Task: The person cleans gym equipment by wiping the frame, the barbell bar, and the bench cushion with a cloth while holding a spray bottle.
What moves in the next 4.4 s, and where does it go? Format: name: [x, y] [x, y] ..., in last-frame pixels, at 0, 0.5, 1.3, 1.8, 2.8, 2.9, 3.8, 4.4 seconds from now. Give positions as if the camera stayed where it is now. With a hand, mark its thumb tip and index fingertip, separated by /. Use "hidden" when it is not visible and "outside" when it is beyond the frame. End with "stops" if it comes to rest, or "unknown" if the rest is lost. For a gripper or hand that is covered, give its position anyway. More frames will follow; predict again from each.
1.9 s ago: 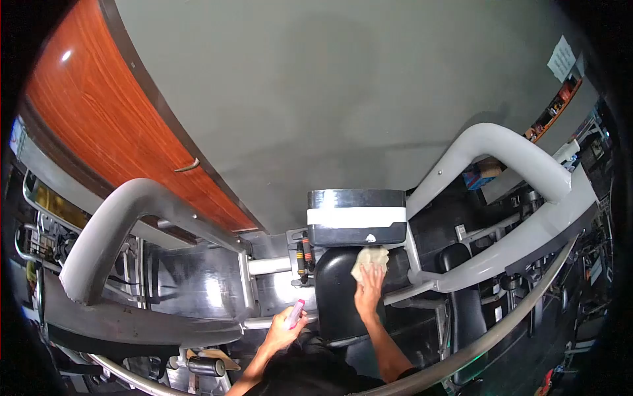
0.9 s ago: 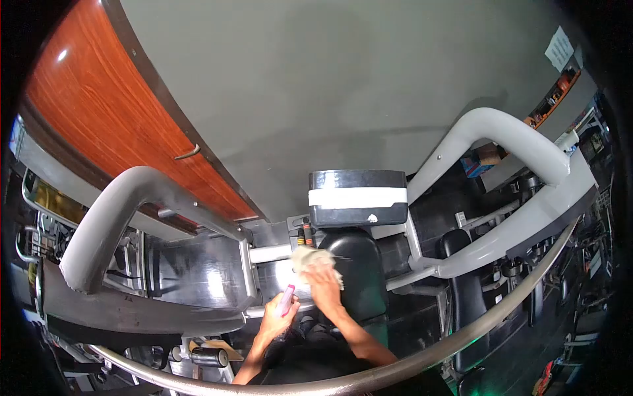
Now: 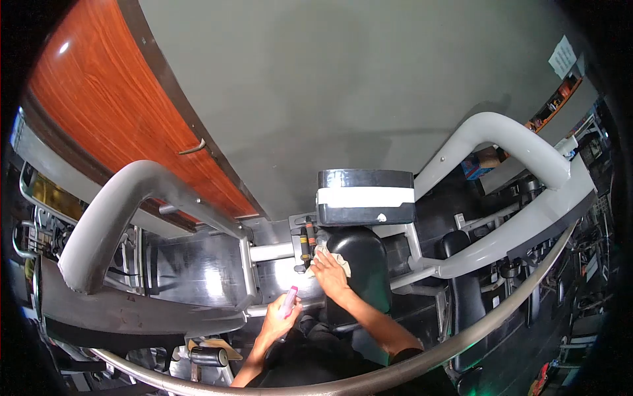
beige cloth: [332, 261] [329, 254] [328, 312] [334, 329] [431, 286] [426, 268] [366, 320] [331, 337]
spray bottle with pink nozzle: [288, 303] [281, 311] [259, 383] [283, 393] [311, 389] [316, 388] [314, 386] [288, 391]
left hand: [301, 305]/[298, 301] [294, 313]/[291, 308] [272, 385]/[269, 379] [296, 395]/[293, 390] [325, 390]/[320, 385] [331, 389]/[326, 384] [328, 388]/[323, 383] [302, 392]/[299, 387]
right hand: [318, 273]/[314, 266] [315, 271]/[316, 261] [320, 326]/[322, 319] [333, 338]/[331, 332] [435, 280]/[435, 276] [434, 260]/[433, 256] [361, 323]/[365, 317] [340, 335]/[337, 329]

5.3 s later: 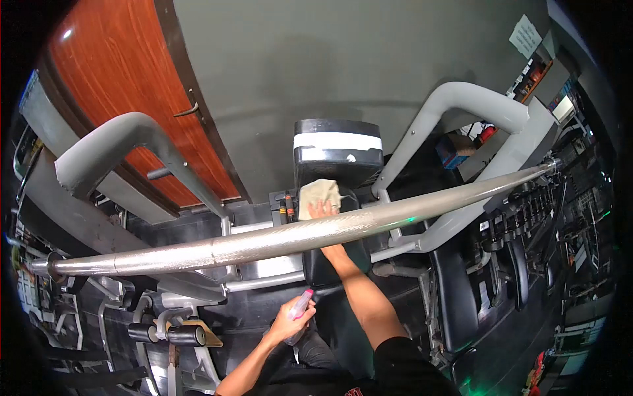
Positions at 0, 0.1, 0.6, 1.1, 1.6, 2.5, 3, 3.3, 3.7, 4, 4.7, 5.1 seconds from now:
beige cloth: [318, 196] [317, 197] [307, 205] [332, 200] [320, 200] [305, 211] [350, 212] [364, 208] [296, 224] [330, 248] [400, 294] [393, 327]
spray bottle with pink nozzle: [300, 307] [304, 306] [306, 311] [294, 316] [293, 319] [279, 324] [281, 327] [279, 331] [282, 320] [283, 322] [290, 325] [312, 331]
left hand: [314, 310]/[312, 307] [319, 309]/[317, 305] [321, 312]/[319, 308] [310, 316]/[307, 312] [308, 319]/[305, 313] [294, 324]/[292, 319] [298, 326]/[294, 322] [295, 329]/[292, 324] [298, 322]/[295, 317] [299, 321]/[296, 316] [303, 323]/[298, 322] [323, 332]/[318, 331]
right hand: [311, 221]/[312, 203] [319, 222]/[317, 207] [303, 224]/[306, 209] [320, 227]/[324, 212] [330, 198]/[330, 197] [295, 222]/[293, 214] [344, 224]/[344, 217] [360, 216]/[359, 209] [290, 239]/[291, 231] [352, 237]/[348, 230] [408, 292]/[413, 288] [401, 327]/[407, 322]

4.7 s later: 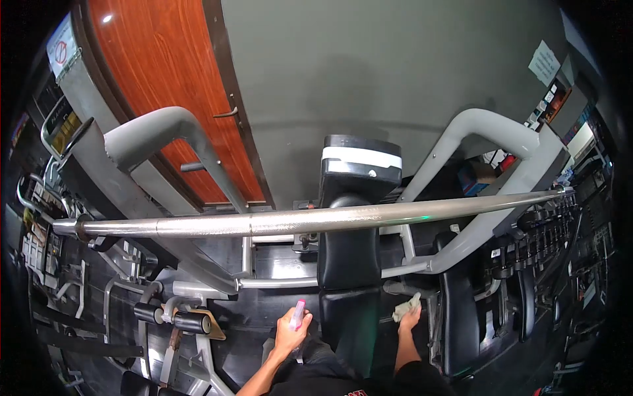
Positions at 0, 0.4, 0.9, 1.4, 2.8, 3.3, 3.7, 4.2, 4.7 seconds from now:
beige cloth: [405, 308] [394, 339] [395, 326] [386, 302] [328, 223] [326, 203] [369, 198] [347, 206] [338, 218]
spray bottle with pink nozzle: [298, 316] [317, 324] [303, 329] [306, 335] [309, 306] [308, 309] [299, 315] [305, 312] [302, 318]
left hand: [310, 315]/[306, 315] [327, 327]/[322, 326] [315, 333]/[309, 330] [320, 337]/[317, 335] [322, 308]/[320, 306] [321, 312]/[318, 309] [311, 319]/[308, 316] [318, 317]/[314, 314] [313, 322]/[311, 320]
right hand: [413, 306]/[419, 303] [402, 340]/[408, 336] [407, 326]/[406, 323] [396, 301]/[395, 293] [321, 238]/[315, 225] [325, 210]/[318, 204] [374, 203]/[375, 194] [343, 219]/[341, 205] [333, 226]/[337, 216]

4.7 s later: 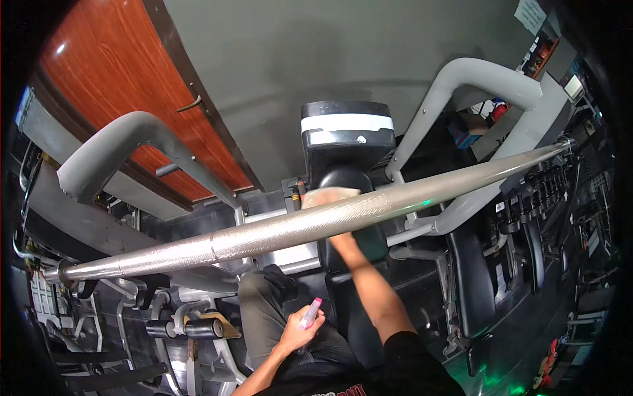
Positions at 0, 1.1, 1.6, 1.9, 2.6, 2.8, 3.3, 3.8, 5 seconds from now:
beige cloth: [330, 196] [370, 219] [365, 230] [360, 229] [331, 259] [366, 250] [342, 265] [321, 270] [396, 254]
spray bottle with pink nozzle: [311, 315] [315, 314] [312, 315] [305, 317] [325, 319] [324, 319] [318, 322] [312, 329] [306, 319]
left hand: [323, 318]/[321, 315] [332, 315]/[330, 312] [327, 317]/[324, 313] [321, 317]/[318, 314] [340, 322]/[337, 318] [337, 322]/[334, 318] [333, 324]/[329, 319] [326, 332]/[324, 327] [321, 321]/[318, 318]
right hand: [326, 206]/[330, 194] [365, 224]/[362, 211] [374, 235]/[365, 226] [352, 238]/[352, 223] [328, 267]/[319, 259] [370, 260]/[360, 252] [347, 279]/[335, 265] [325, 284]/[326, 268] [406, 255]/[403, 246]

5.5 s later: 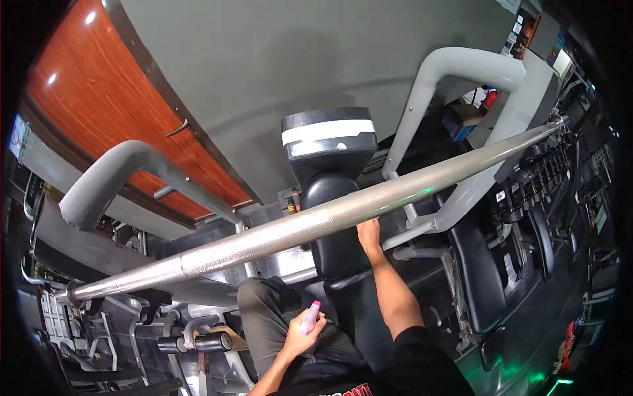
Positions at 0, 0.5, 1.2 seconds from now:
beige cloth: [389, 244] [385, 233] [373, 275]
right hand: [364, 220]/[361, 205] [390, 241]/[391, 230] [380, 279]/[371, 268]

